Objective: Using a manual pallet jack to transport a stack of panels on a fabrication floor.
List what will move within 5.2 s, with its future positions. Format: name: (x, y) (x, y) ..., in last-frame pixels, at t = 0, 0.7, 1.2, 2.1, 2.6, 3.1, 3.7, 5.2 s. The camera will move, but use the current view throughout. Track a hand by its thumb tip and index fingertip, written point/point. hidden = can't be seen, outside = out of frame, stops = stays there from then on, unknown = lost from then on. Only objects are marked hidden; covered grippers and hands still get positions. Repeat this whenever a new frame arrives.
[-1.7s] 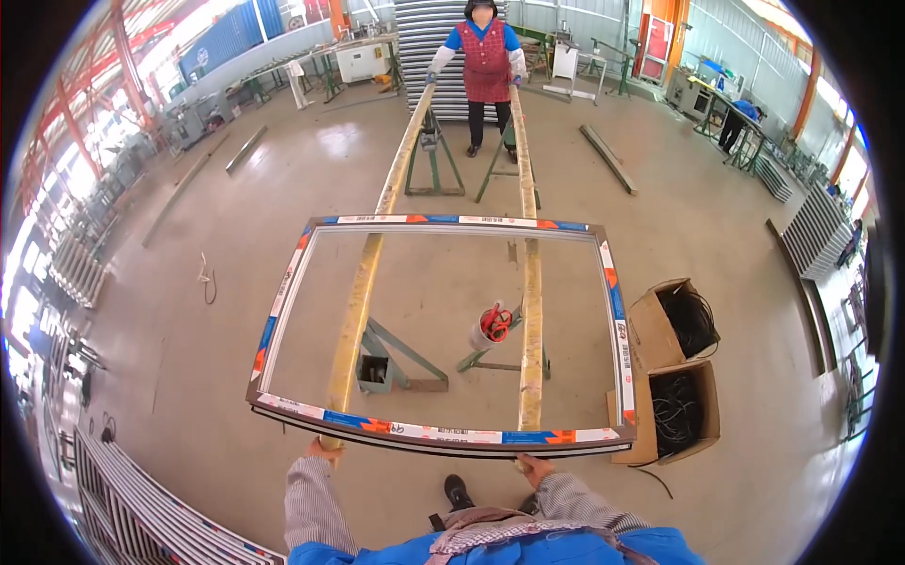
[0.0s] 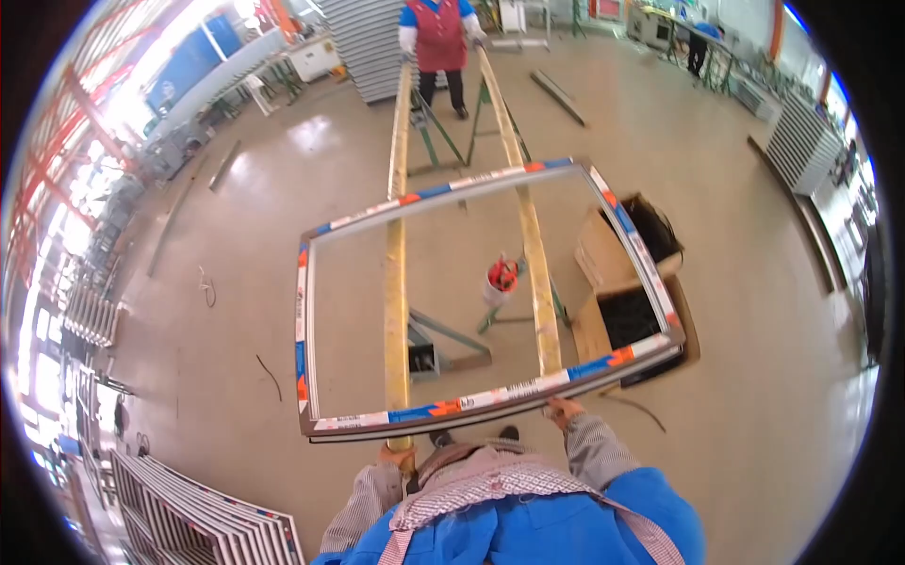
left hand: (415, 449)/(398, 442) (417, 454)/(401, 447) (422, 443)/(410, 442) outside outside (593, 553)/(591, 554) (659, 517)/(656, 520) (694, 562)/(694, 558)
right hand: (550, 404)/(549, 399) (564, 421)/(565, 415) (573, 419)/(567, 422) (561, 390)/(555, 392) (550, 431)/(551, 440) (516, 424)/(498, 410) (521, 422)/(489, 402) outside

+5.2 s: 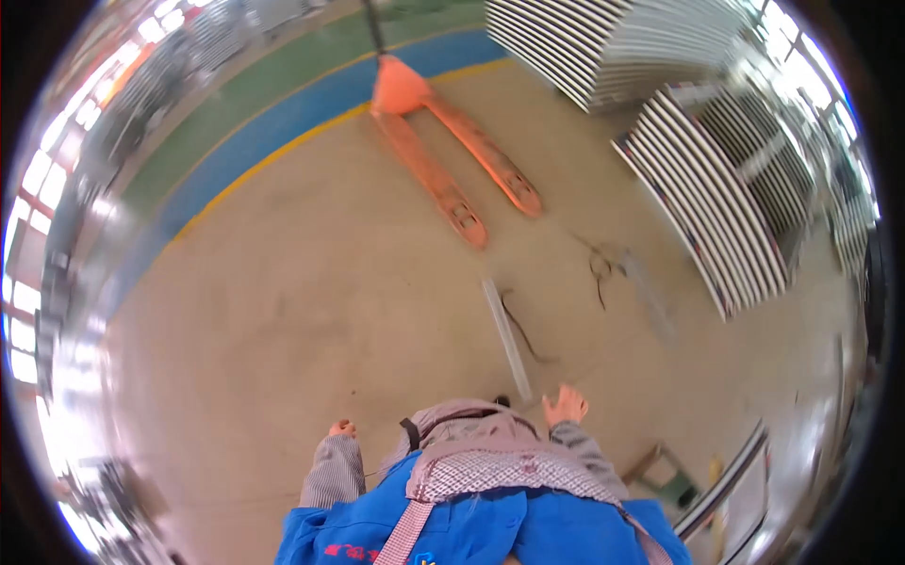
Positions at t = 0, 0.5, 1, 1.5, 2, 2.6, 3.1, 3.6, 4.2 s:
orange manual pallet jack: (403, 90) (403, 90) (403, 90) (403, 90) (403, 90) (399, 97) (391, 93) (385, 85) (367, 58)
left hand: (352, 422)/(348, 420) (376, 430)/(368, 433) (300, 248)/(293, 250) (255, 281)/(257, 291) (222, 208)/(222, 215) (239, 143)/(238, 147) (241, 105)/(240, 108) (305, 26)/(308, 24) (330, 4)/(336, 1)
right hand: (546, 401)/(563, 385) (502, 271)/(510, 262) (405, 178)/(416, 179) (385, 102)/(388, 114) (348, 39)/(355, 48) outside outside outside (313, 13)/(315, 14)

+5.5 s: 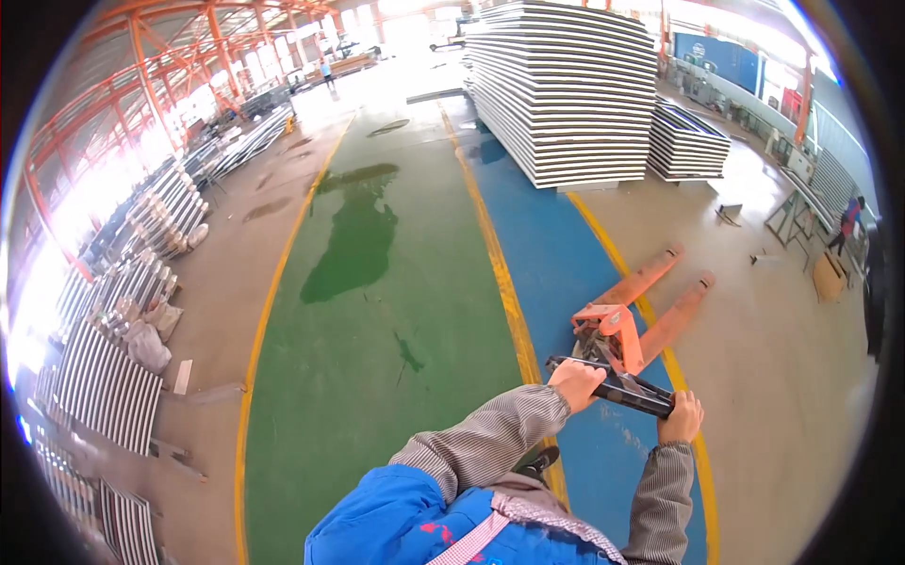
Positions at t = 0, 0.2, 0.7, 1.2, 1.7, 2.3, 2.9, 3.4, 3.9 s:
orange manual pallet jack: (611, 329) (605, 359) (602, 455) (625, 547) outside outside hidden hidden hidden
left hand: (594, 396)/(593, 381) (583, 466)/(581, 449) outside unknown
right hand: (668, 409)/(674, 400) (654, 479)/(680, 457) outside unknown

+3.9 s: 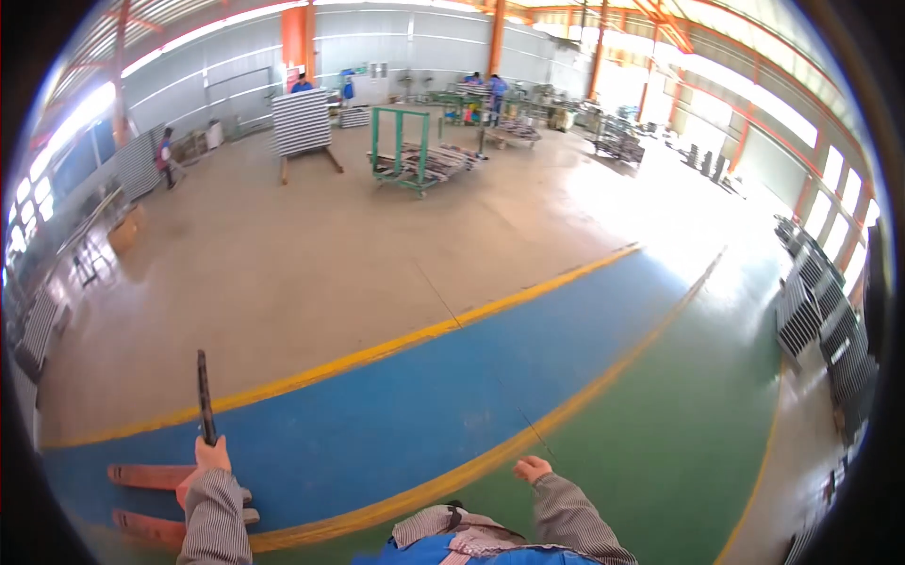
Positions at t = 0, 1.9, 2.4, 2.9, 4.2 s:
orange manual pallet jack: (182, 503) (648, 420) (702, 402) (715, 400) (725, 406)
left hand: (219, 439)/(210, 441) (689, 431)/(688, 430) (715, 441)/(719, 436) (716, 436)/(723, 435) (756, 421)/(760, 422)
right hand: (522, 462)/(521, 460) (653, 355)/(654, 349) (676, 353)/(676, 346) (688, 346)/(688, 341) (716, 423)/(720, 414)

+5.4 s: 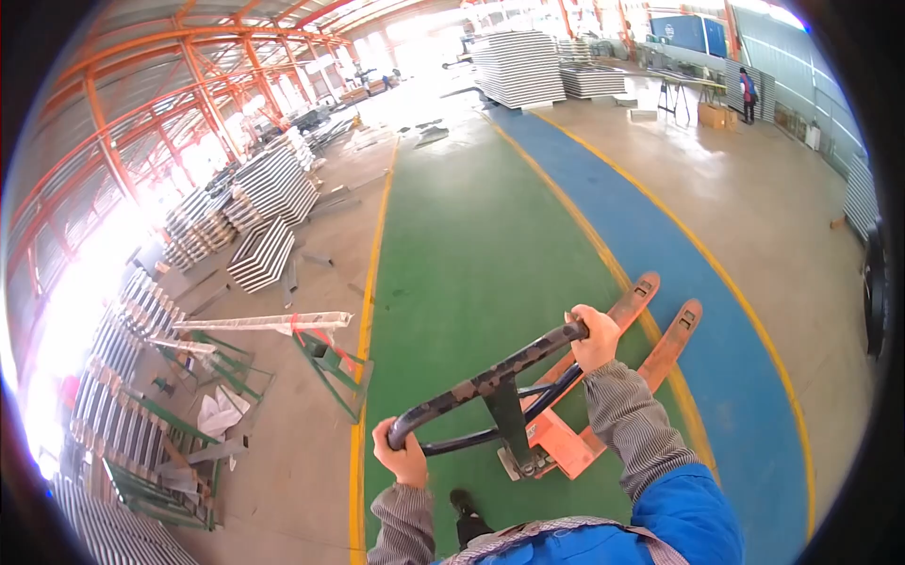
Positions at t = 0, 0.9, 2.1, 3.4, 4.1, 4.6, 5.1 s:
orange manual pallet jack: (563, 436) (483, 261) (533, 187) (722, 196) (785, 209) (818, 215) (833, 212)
left hand: (406, 426)/(394, 419) (414, 227)/(412, 219) (538, 155)/(537, 152) (726, 175)/(726, 172) (790, 191)/(789, 189) (812, 193)/(811, 190) (825, 192)/(824, 190)
right hand: (571, 317)/(579, 315) (514, 204)/(516, 200) (533, 188)/(537, 180) (759, 218)/(762, 212) (831, 240)/(834, 236) (851, 235)/(853, 230) (859, 229)/(861, 225)

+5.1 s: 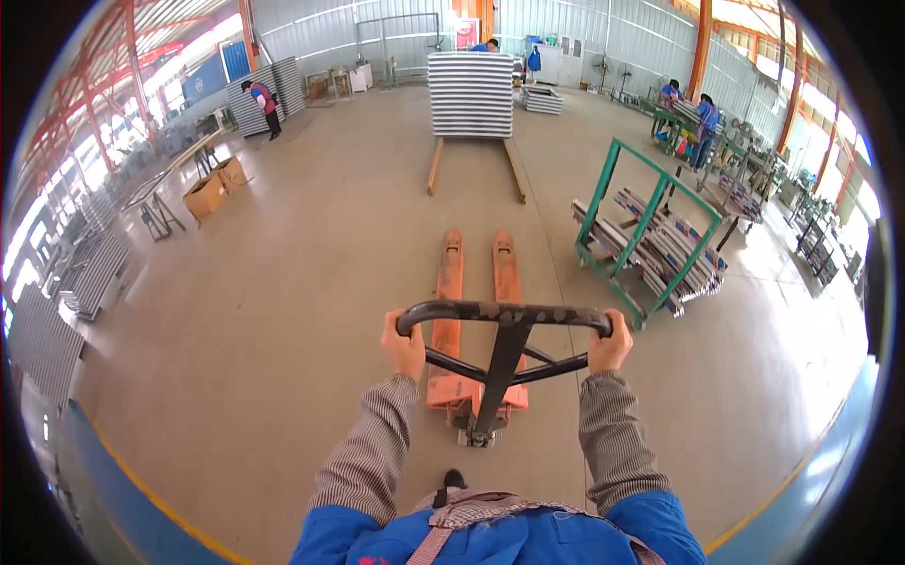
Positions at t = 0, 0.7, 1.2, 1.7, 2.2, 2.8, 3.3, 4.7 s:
orange manual pallet jack: (477, 387) (500, 207) (484, 155) (478, 127) (469, 110) (461, 99) (465, 94) (458, 85)
left hand: (409, 318)/(403, 315) (454, 174)/(449, 172) (455, 135)/(451, 133) (459, 113)/(456, 112) (440, 102)/(438, 103) (442, 90)/(440, 91) (444, 85)/(442, 86) (453, 84)/(450, 84)
right hand: (597, 326)/(607, 314) (563, 176)/(565, 167) (538, 134)/(540, 128) (521, 109)/(522, 105) (495, 97)/(496, 94) (489, 87)/(491, 85) (486, 82)/(488, 82) (480, 84)/(482, 82)

